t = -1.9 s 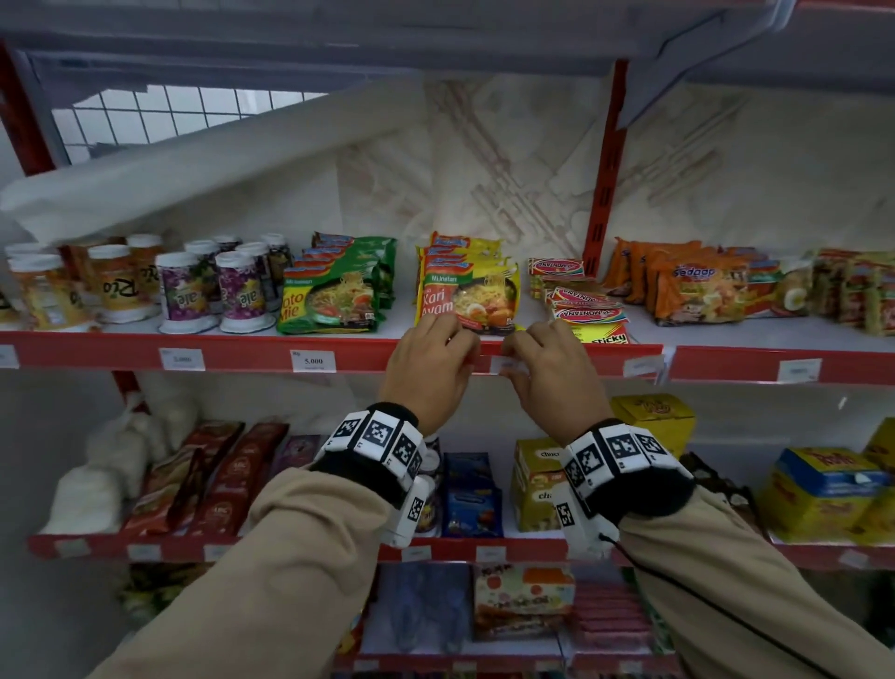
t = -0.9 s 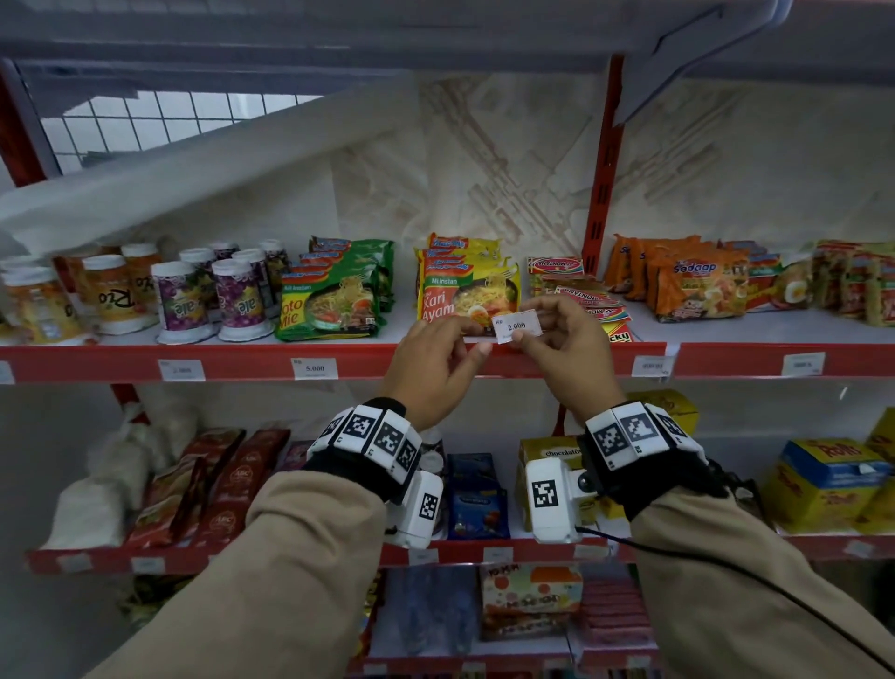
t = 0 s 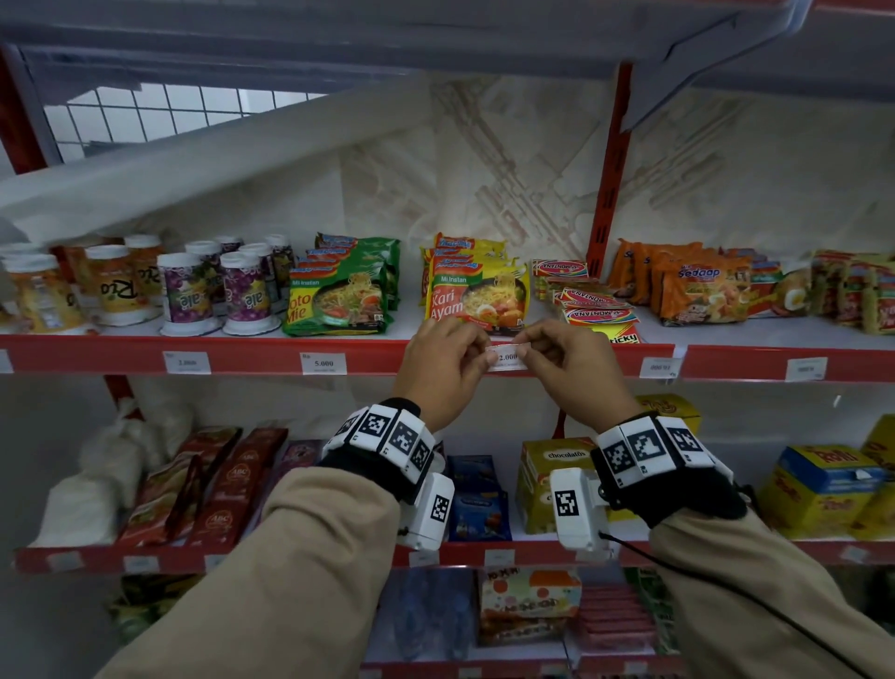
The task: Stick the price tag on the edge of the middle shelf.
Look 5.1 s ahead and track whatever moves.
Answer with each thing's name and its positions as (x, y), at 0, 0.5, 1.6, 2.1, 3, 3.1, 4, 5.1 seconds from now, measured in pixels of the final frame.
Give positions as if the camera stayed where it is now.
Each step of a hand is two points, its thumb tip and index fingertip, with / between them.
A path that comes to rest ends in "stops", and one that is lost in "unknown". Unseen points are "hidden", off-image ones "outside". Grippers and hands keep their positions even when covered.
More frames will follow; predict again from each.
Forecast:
white price tag: (506, 357) (499, 340) (487, 367) stops
white price tag: (660, 368) (660, 368) (660, 368) (660, 368) hidden hidden (660, 341) (629, 356)
left hand: (495, 352)/(483, 351) (481, 339)/(473, 341) (475, 354)/(461, 353) (464, 358)/(465, 347) (603, 376)/(600, 340) (613, 363)/(603, 344) (622, 357)/(606, 357) (621, 363)/(611, 341)
right hand: (521, 346)/(515, 343) (513, 331)/(508, 329) (513, 361)/(506, 360) (525, 364)/(511, 349) (653, 369)/(645, 354) (655, 366)/(649, 353) (669, 337)/(666, 320) (644, 347)/(638, 347)

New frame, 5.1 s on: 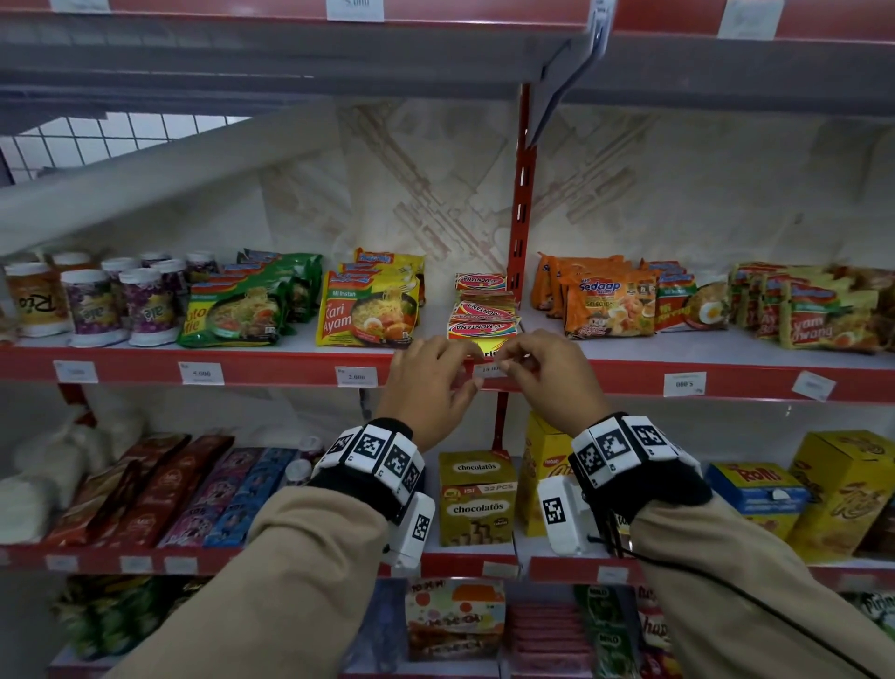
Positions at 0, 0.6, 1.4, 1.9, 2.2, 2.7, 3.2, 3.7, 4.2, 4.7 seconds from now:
left hand: (480, 377)/(475, 355) (474, 371)/(468, 369) (467, 369)/(463, 364) (501, 384)/(491, 361) (585, 408)/(551, 354) (600, 415)/(562, 367) (615, 391)/(609, 362) (649, 384)/(643, 364) (644, 374)/(642, 374) (662, 372)/(642, 370)
right hand: (504, 361)/(499, 361) (510, 374)/(506, 372) (508, 376)/(514, 364) (564, 384)/(566, 377) (628, 381)/(630, 375) (618, 392)/(613, 361) (662, 383)/(675, 368) (688, 385)/(683, 369) (696, 366)/(693, 363) (678, 372)/(679, 359)

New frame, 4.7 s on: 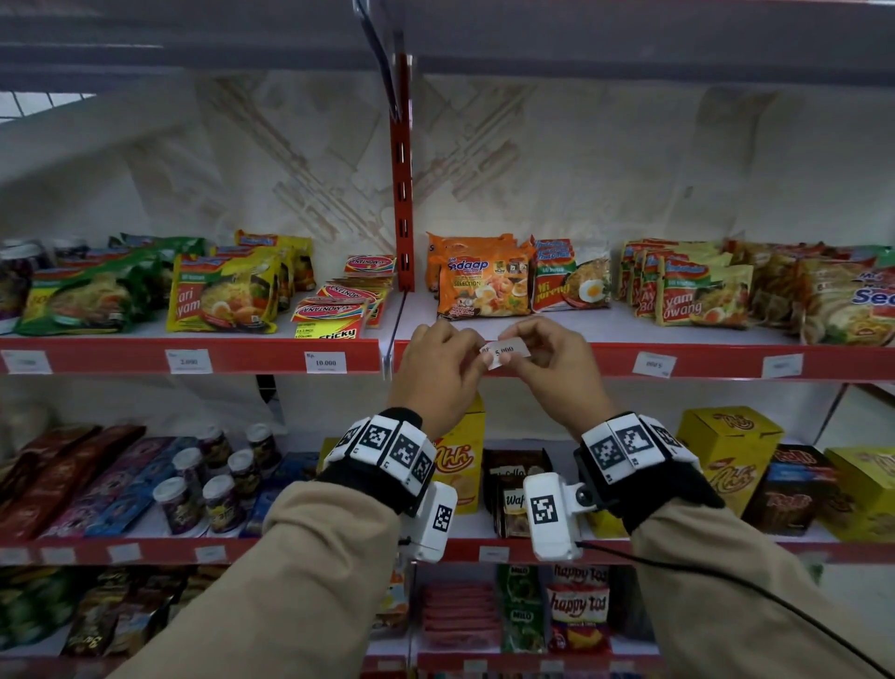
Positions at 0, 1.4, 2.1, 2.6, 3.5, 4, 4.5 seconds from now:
white price tag: (653, 364) (653, 364) (653, 364) (653, 364) (650, 367) (648, 354) (644, 343)
left hand: (490, 351)/(479, 350) (484, 352)/(483, 352) (479, 351)/(478, 346) (486, 352)/(475, 347) (618, 368)/(613, 353) (615, 356)/(614, 352) (624, 347)/(610, 350)
right hand: (504, 351)/(506, 338) (520, 355)/(517, 356) (521, 359)/(520, 349) (556, 366)/(555, 351) (647, 367)/(651, 351) (660, 348)/(656, 346) (645, 347)/(644, 330)

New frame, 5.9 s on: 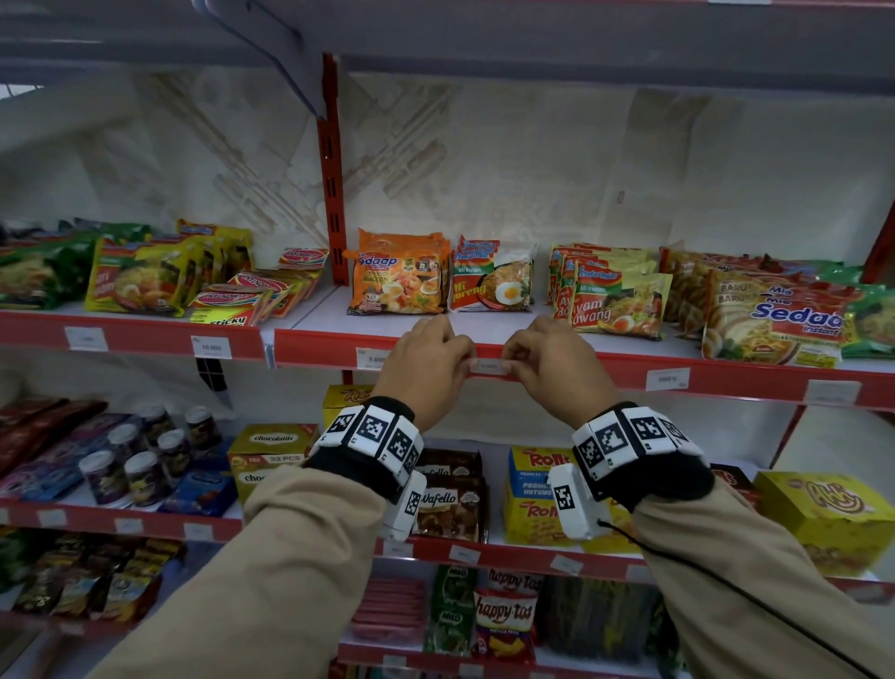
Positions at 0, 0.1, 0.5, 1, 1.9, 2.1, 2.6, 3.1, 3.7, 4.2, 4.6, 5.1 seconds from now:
white price tag: (667, 379) (667, 379) (667, 379) (667, 379) (667, 379) (667, 379) (662, 382) (675, 362) (648, 371) (647, 360) (636, 372) (635, 377)
left hand: (470, 356)/(463, 355) (470, 356)/(462, 354) (473, 356)/(466, 357) (473, 357)/(466, 358) (521, 397)/(518, 353) (593, 410)/(598, 353) (634, 388)/(626, 368) (632, 362)/(622, 366) (640, 368)/(621, 368) (631, 370)/(619, 354) (625, 367)/(615, 363) (623, 368)/(617, 364)
right hand: (504, 363)/(504, 359) (503, 362)/(504, 359) (505, 360)/(506, 361) (505, 363)/(509, 360) (598, 391)/(616, 365) (655, 394)/(662, 368) (683, 382)/(665, 364) (681, 353)/(685, 353) (670, 367)/(666, 366) (668, 354)/(661, 354) (661, 370)/(661, 368) (657, 371)/(653, 370)

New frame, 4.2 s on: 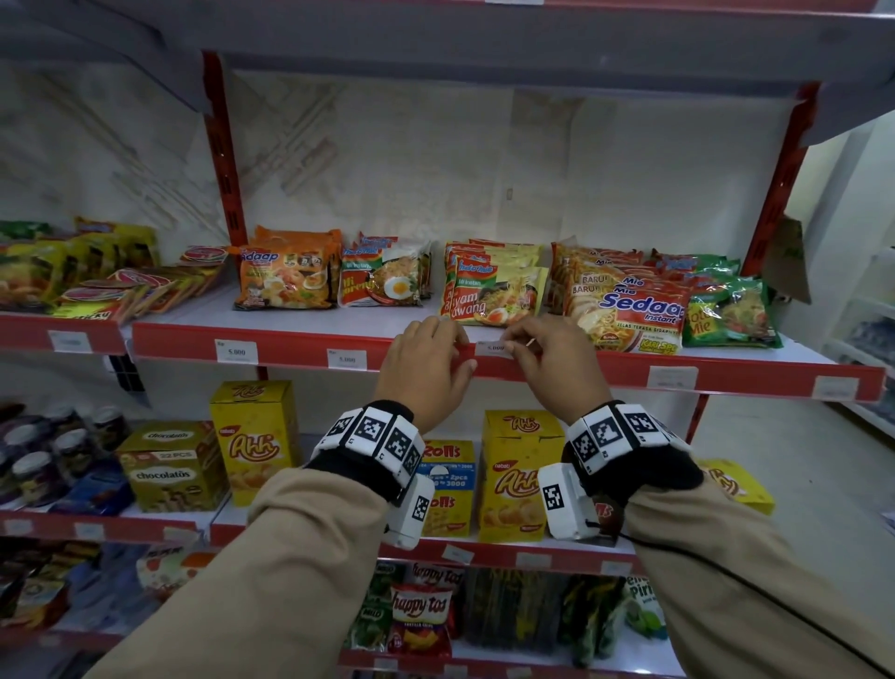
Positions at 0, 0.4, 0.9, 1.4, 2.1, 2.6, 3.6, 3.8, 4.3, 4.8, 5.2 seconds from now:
white price tag: (494, 349) (487, 360) (488, 366) stops
pale price tag: (671, 378) (671, 378) (671, 378) (671, 378) (671, 378) (670, 379) (667, 380) (666, 377) (662, 345) (661, 358) (651, 358)
left hand: (473, 358)/(465, 343) (471, 356)/(466, 352) (469, 356)/(468, 353) (469, 356)/(464, 355) (468, 351)/(455, 349) (596, 384)/(596, 345) (633, 378)/(627, 366) (635, 377)/(628, 367) (661, 347)/(635, 332) (647, 357)/(625, 354) (626, 366)/(616, 339)
right hand: (508, 342)/(504, 342) (504, 358)/(506, 356) (504, 359)/(503, 358) (506, 361)/(507, 362) (532, 373)/(539, 358) (633, 384)/(653, 365) (660, 380)/(666, 367) (661, 373)/(662, 370) (673, 357)/(672, 345) (679, 355)/(672, 348) (665, 352)/(658, 347)

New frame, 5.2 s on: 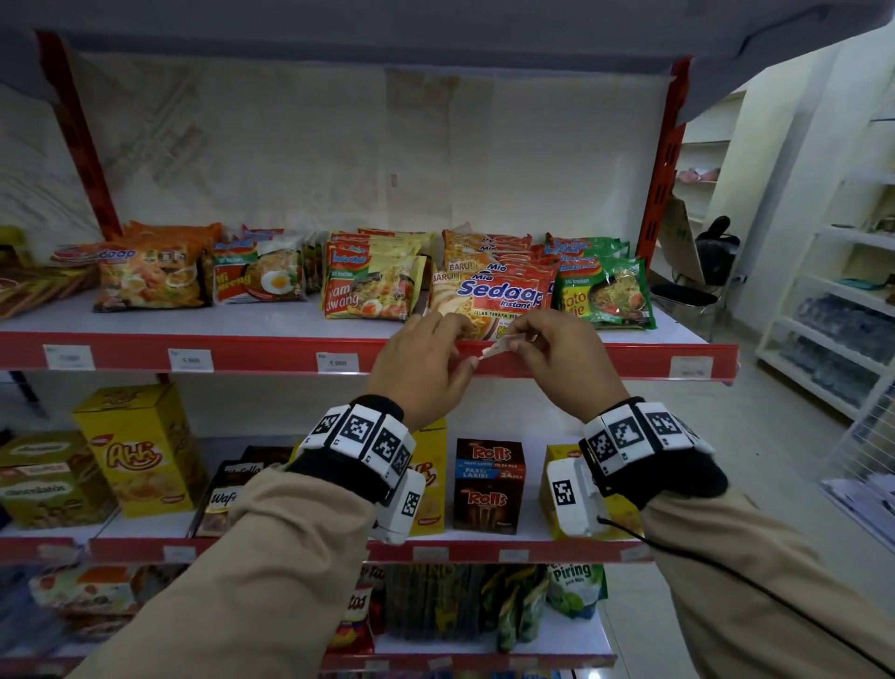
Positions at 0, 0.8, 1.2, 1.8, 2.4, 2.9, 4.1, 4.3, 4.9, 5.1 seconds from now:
pale price tag: (499, 346) (489, 347) (493, 361) stops
pale price tag: (691, 367) (691, 367) (691, 367) (691, 367) (691, 367) (691, 367) (688, 372) (680, 362) (662, 358) (670, 333)
left hand: (473, 356)/(467, 328) (468, 360)/(472, 334) (469, 359)/(464, 350) (470, 355)/(462, 349) (468, 353)/(463, 343) (479, 356)/(466, 344) (644, 388)/(642, 357) (648, 376)/(644, 355) (649, 355)/(635, 352) (651, 362)/(636, 345)
right hand: (514, 339)/(509, 335) (506, 341)/(501, 341) (508, 359)/(507, 352) (516, 362)/(512, 356) (516, 363)/(518, 347) (550, 369)/(566, 353) (685, 375)/(692, 357) (691, 358)/(689, 355) (681, 347)/(673, 338) (700, 332)/(691, 327)

